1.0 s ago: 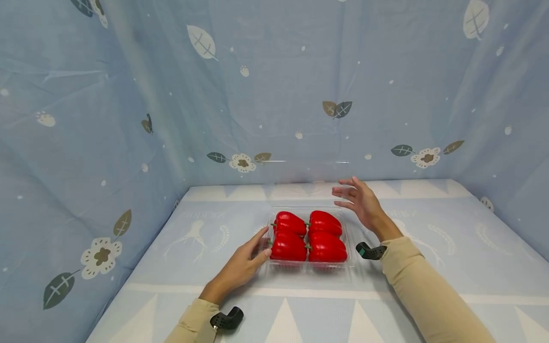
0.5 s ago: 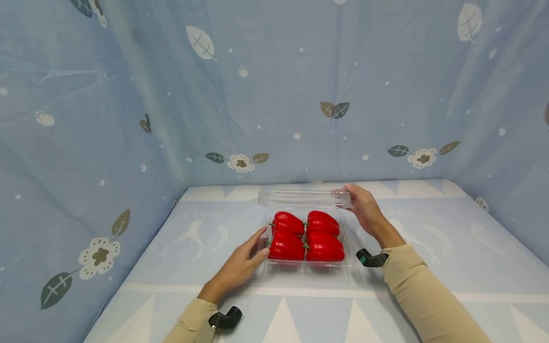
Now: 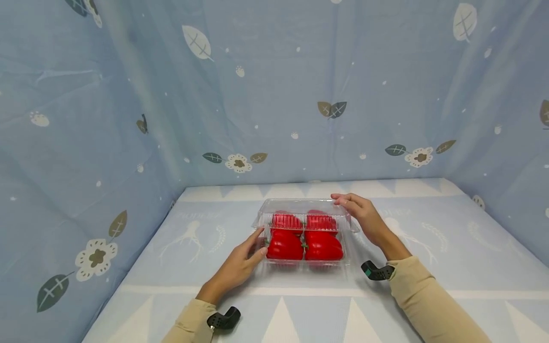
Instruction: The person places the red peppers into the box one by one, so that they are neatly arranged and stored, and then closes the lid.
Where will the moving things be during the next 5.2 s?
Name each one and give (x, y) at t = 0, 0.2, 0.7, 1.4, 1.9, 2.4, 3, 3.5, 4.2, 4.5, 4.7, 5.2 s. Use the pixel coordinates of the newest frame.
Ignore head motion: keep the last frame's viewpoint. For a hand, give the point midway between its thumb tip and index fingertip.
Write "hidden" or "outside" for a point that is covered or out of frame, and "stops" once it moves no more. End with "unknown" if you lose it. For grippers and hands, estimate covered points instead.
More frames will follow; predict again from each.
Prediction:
clear plastic clamshell box lid: (305, 212) (305, 216) (305, 224) (305, 227) stops
right hand: (335, 203) (335, 208) (332, 220) (333, 222) (339, 222) (345, 232) (344, 239) stops

